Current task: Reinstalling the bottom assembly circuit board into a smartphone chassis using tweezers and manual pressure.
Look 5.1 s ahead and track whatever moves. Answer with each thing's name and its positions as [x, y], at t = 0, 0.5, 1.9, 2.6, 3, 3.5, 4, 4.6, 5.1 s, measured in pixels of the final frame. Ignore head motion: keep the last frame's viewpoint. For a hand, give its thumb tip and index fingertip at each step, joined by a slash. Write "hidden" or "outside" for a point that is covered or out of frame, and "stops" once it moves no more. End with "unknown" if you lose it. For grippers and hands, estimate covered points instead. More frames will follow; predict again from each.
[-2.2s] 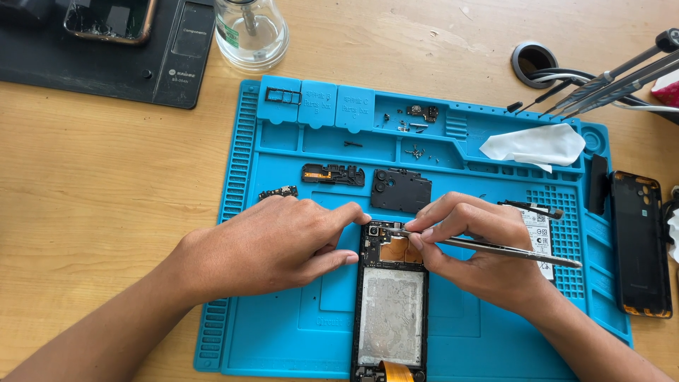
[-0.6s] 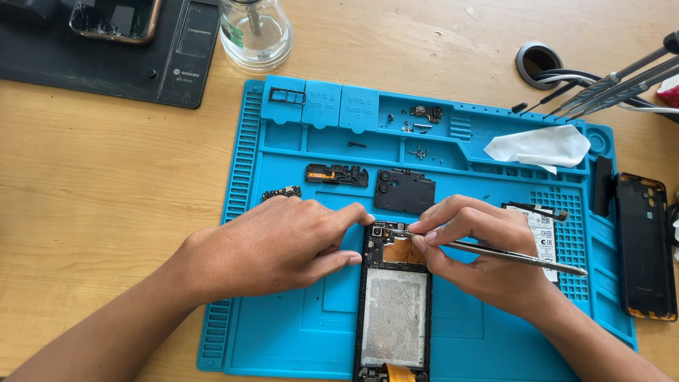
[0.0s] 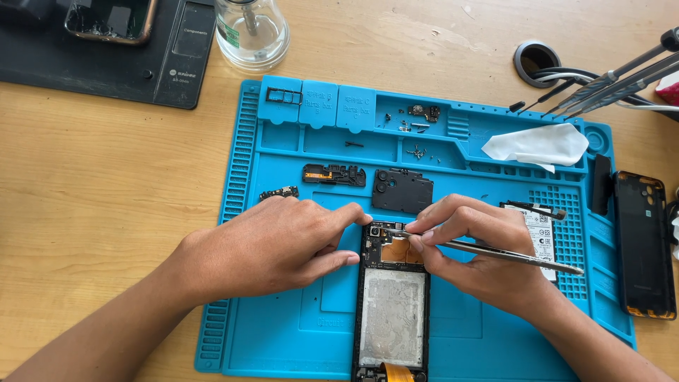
metal tweezers: [484, 250] [535, 210] [656, 157] [564, 188] [601, 188] [661, 171] [641, 166] [597, 174] [600, 178]
open smartphone chassis with orange flex cable: [393, 306] [393, 306] [393, 306] [393, 306] [393, 306] [389, 307] [375, 303] [375, 294] [372, 290]
left hand: [356, 261]/[362, 227] [354, 261]/[362, 227] [286, 148]/[277, 152] [290, 201]/[288, 179] [332, 311]/[451, 286] [353, 308]/[424, 309] [355, 350]/[381, 271] [403, 362]/[406, 245] [504, 315]/[531, 269]
right hand: [410, 246]/[427, 247] [520, 180]/[497, 207] outside/[586, 158] [572, 171]/[503, 200] [647, 138]/[566, 175] outside/[608, 164] outside/[587, 155] [614, 131]/[549, 165] [607, 142]/[546, 178]

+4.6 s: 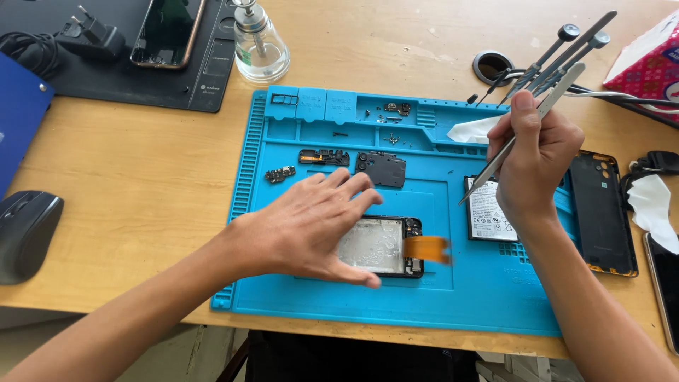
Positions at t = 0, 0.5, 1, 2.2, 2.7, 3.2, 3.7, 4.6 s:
metal tweezers: [523, 133] [522, 134] [487, 155] [442, 145] [379, 154] [345, 143] [341, 123] [331, 129]
left hand: [376, 289]/[380, 203] [405, 183]/[463, 196] [362, 236]/[391, 200] [341, 303]/[348, 273] [342, 312]/[338, 274] [342, 307]/[337, 276] stops
right hand: [525, 96]/[490, 132] [519, 103]/[488, 142] [479, 122]/[460, 161] [429, 145]/[429, 144] [351, 167]/[358, 153] [318, 159]/[322, 145] [325, 137]/[325, 123] [315, 140]/[313, 130]

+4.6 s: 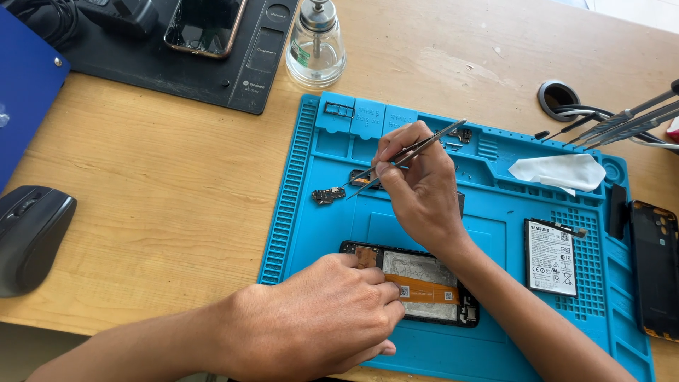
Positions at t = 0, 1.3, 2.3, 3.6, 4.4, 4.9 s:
metal tweezers: [403, 157] [402, 155] [574, 232] [595, 290] [573, 310] [581, 309]
open smartphone chassis with orange flex cable: [407, 282] [407, 282] [404, 284] [393, 303] stops
small charging port circuit board: [328, 195] [327, 191] [477, 283] [466, 283] [461, 284] [470, 279]
left hand: [397, 352]/[385, 315] [399, 353]/[385, 319] [389, 326]/[396, 290] [380, 355]/[397, 291] stops
right hand: [381, 165]/[383, 156] [384, 163]/[387, 154] [549, 260]/[538, 242] [520, 297]/[537, 282] [503, 300]/[527, 305] [510, 302]/[533, 302]

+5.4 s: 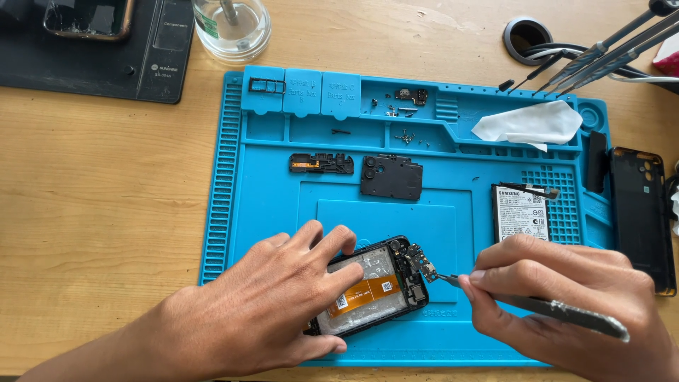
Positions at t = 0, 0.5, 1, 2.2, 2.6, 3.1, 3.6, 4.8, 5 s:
metal tweezers: [533, 305] [519, 310] [498, 305] [499, 273] [497, 273] [545, 264] [473, 199] [494, 214] [479, 203]
open smartphone chassis with orange flex cable: [353, 292] [353, 292] [354, 292] [354, 291] [354, 291] [339, 285] [325, 273] [329, 276] [326, 279]
small charging port circuit board: [422, 263] [412, 266] [411, 268] [410, 267] [410, 267] [404, 272] [390, 276] stops
left hand: [343, 353]/[357, 280] [342, 349]/[358, 278] [343, 349]/[360, 277] [344, 349]/[358, 278] [344, 351]/[356, 279] [326, 336]/[342, 271] [317, 321]/[349, 241] [329, 323]/[351, 249] [332, 331]/[348, 250]
right hand: [458, 292]/[483, 296] [446, 297]/[473, 303] [439, 301]/[464, 301] [444, 272]/[466, 274] [444, 268]/[470, 276] [477, 264]/[491, 265] [445, 220]/[455, 198] [443, 244]/[456, 226] [442, 237]/[453, 218]

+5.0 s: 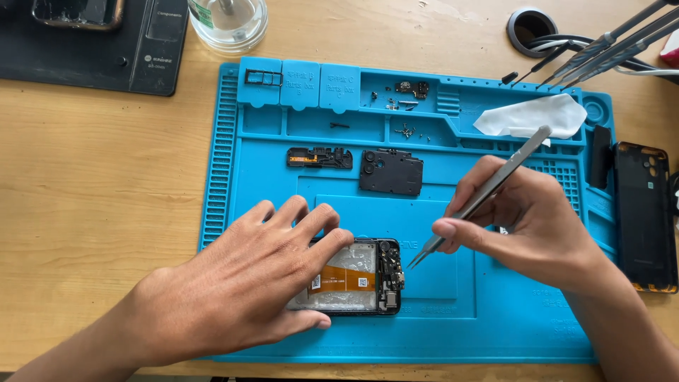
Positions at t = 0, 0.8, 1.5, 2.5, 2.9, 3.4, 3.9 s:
metal tweezers: [480, 198] [479, 218] [502, 218] [479, 251] [485, 244] stops
right hand: [441, 232]/[452, 213] [437, 261]/[442, 233] [447, 257]/[455, 228] [417, 284]/[436, 262] [421, 269]/[434, 253] stops

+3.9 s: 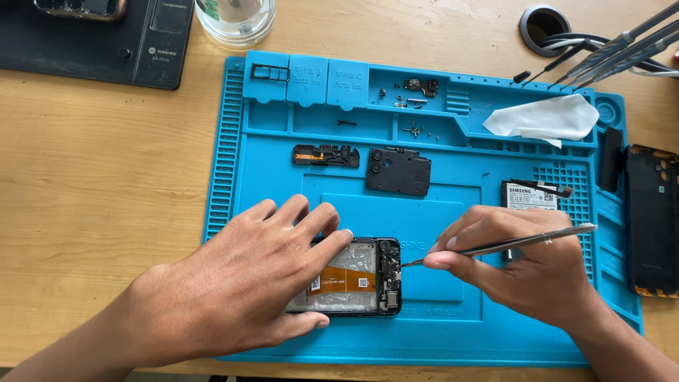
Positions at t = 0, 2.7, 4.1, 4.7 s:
metal tweezers: [498, 246] [654, 131] [564, 151] [502, 223]
open smartphone chassis with orange flex cable: [324, 276] [344, 265] stops
small charging port circuit board: [392, 271] [398, 314] [394, 313] [393, 310]
left hand: [327, 325]/[342, 243] outside [313, 300]/[373, 214] [317, 306]/[367, 239]
right hand: [429, 272]/[446, 253] outside/[672, 109] [543, 159]/[555, 133] [468, 252]/[472, 231]

